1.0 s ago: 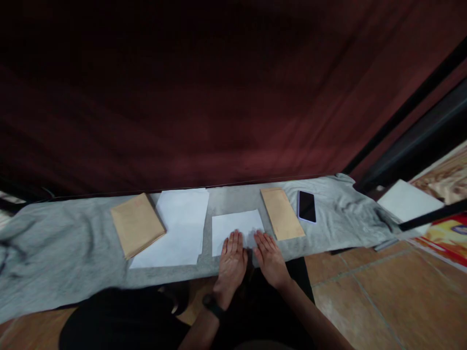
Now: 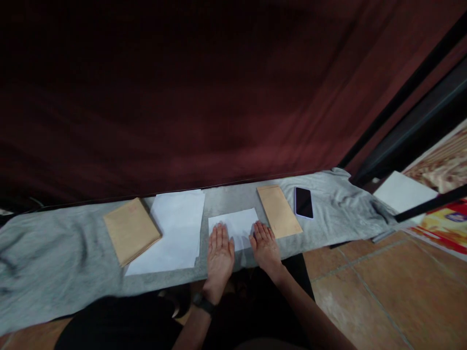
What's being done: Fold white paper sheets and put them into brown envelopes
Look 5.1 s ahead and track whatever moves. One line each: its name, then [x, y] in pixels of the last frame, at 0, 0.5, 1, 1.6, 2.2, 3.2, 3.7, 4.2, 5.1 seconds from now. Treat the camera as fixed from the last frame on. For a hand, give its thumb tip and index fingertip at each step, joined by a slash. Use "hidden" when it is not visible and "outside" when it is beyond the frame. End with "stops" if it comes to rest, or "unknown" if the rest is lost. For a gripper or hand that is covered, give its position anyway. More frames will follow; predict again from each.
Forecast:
folded white paper sheet: [234, 230] [235, 231] [234, 232] [234, 231] [235, 230] [230, 231] [226, 225] [234, 228] [234, 230]
left hand: [230, 243]/[225, 227] [233, 238]/[232, 225] [228, 234]/[221, 221] [225, 235]/[218, 222] [234, 229]/[229, 218] [218, 237]/[213, 228] [208, 227]/[210, 217] [219, 239]/[211, 224] [239, 251]/[234, 234]
right hand: [251, 238]/[254, 225] [237, 235]/[234, 225] [247, 225]/[249, 214] [242, 227]/[243, 215] [244, 223]/[243, 213] [249, 221]/[251, 209] [234, 237]/[229, 219] [255, 229]/[253, 220] [244, 250]/[237, 237]

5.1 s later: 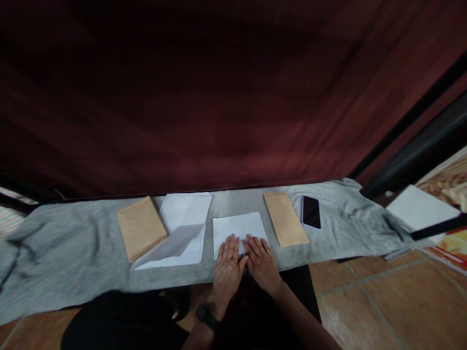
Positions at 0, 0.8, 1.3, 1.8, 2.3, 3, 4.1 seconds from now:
left hand: [244, 257]/[239, 239] [230, 261]/[224, 244] [245, 245]/[241, 232] [236, 244]/[229, 230] [231, 245]/[227, 230] [240, 230]/[235, 220] [231, 233]/[228, 220]
right hand: [249, 257]/[242, 242] [245, 251]/[243, 236] [241, 251]/[237, 237] [254, 240]/[252, 227] [242, 233]/[240, 223] stops

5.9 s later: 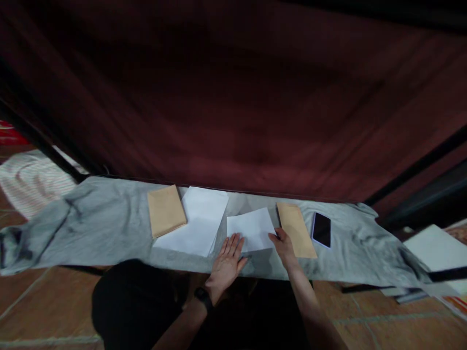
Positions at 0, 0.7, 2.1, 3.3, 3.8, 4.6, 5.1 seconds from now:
folded white paper sheet: [251, 231] [248, 243] [246, 234] stops
left hand: [245, 258]/[245, 239] [233, 253]/[236, 237] [230, 247]/[234, 246] [230, 237]/[228, 228] [230, 237]/[232, 230] [243, 259]/[243, 240] [247, 244]/[249, 231]

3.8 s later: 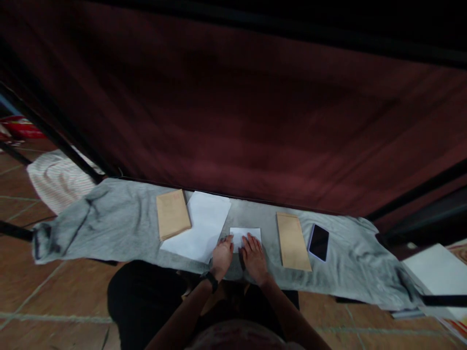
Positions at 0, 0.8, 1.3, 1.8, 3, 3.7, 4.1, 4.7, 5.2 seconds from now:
left hand: [230, 244]/[232, 237] [241, 266]/[242, 248] [246, 252]/[248, 239] [245, 247]/[247, 233] [247, 260]/[250, 245] [241, 260]/[239, 242] [244, 251]/[245, 238] [240, 249]/[239, 233] [238, 246]/[236, 230]
right hand: [244, 250]/[243, 239] [252, 259]/[253, 244] [254, 259]/[254, 245] [251, 242]/[250, 231] [250, 253]/[249, 240] [257, 256]/[262, 241] [249, 258]/[249, 244] [257, 242]/[254, 232] [257, 234]/[252, 233]

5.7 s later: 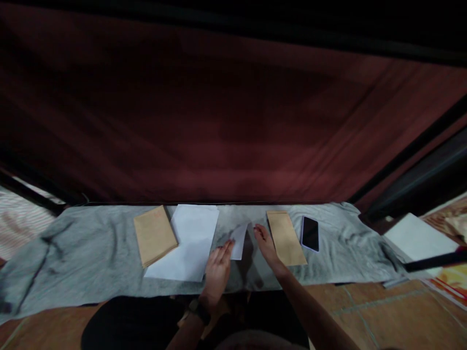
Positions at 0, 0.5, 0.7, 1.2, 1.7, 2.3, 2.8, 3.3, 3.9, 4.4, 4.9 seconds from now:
folded white paper sheet: [238, 241] [242, 258] [245, 265] [242, 255] stops
brown envelope: [155, 234] [155, 234] [155, 234] [155, 234] [155, 234] [155, 234] [155, 234] [155, 234] [153, 234] [178, 244] [209, 255]
left hand: [227, 258]/[235, 242] [244, 264]/[241, 245] [233, 252]/[234, 240] [226, 250]/[226, 238] [240, 262]/[236, 246] [237, 264]/[231, 246] [234, 264]/[232, 247] [206, 259]/[204, 244] [149, 255]/[142, 258] unknown
right hand: [256, 233]/[249, 231] [249, 252]/[247, 254] [246, 254]/[244, 254] [256, 252]/[254, 240] [256, 251]/[254, 238] [254, 253]/[253, 240] [243, 266]/[243, 251] [248, 267]/[249, 251] [248, 267]/[248, 251] [237, 264]/[239, 249] [228, 264]/[223, 261]

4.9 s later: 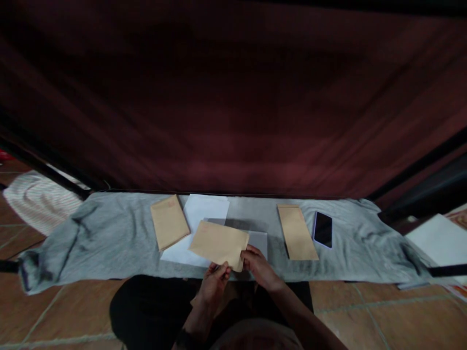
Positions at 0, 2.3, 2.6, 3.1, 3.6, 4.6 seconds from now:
brown envelope: [220, 244] [242, 284] [236, 274] [210, 260] [209, 260] [216, 256]
left hand: [229, 261]/[225, 266] [242, 302]/[251, 270] [237, 286]/[247, 260] [214, 266]/[213, 241] [216, 266]/[212, 242] [222, 265]/[219, 241]

